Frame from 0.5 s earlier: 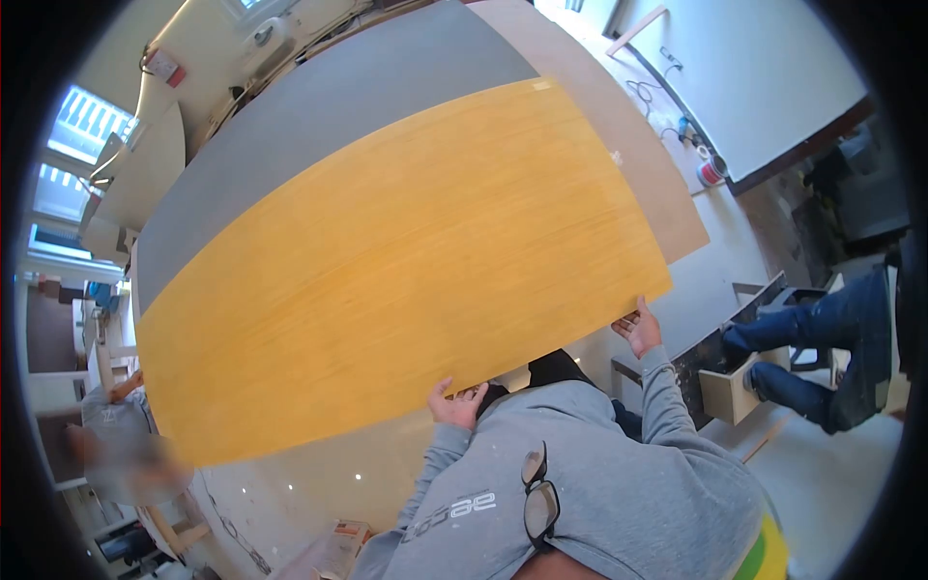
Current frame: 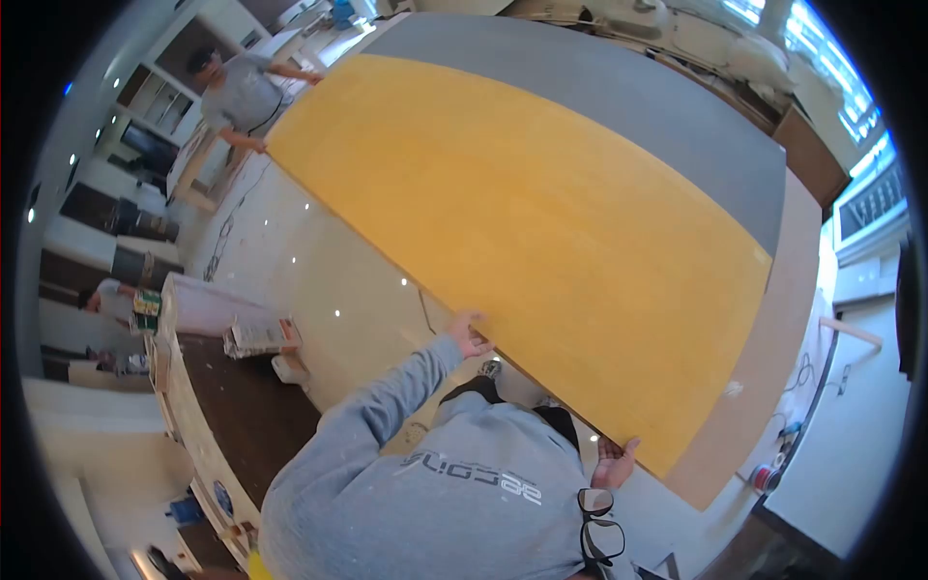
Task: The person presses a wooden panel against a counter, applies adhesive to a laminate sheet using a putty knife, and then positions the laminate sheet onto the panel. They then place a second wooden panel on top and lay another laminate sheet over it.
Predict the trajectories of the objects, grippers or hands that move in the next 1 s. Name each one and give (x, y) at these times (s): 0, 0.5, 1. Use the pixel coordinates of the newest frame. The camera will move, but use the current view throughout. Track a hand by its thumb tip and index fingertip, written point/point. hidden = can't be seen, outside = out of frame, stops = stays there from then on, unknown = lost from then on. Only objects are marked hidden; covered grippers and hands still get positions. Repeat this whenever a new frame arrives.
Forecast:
left hand: (484, 317)/(486, 322) (480, 340)/(481, 338) (461, 365)/(461, 367)
right hand: (640, 444)/(626, 435) (642, 437)/(624, 431) (625, 450)/(617, 461)

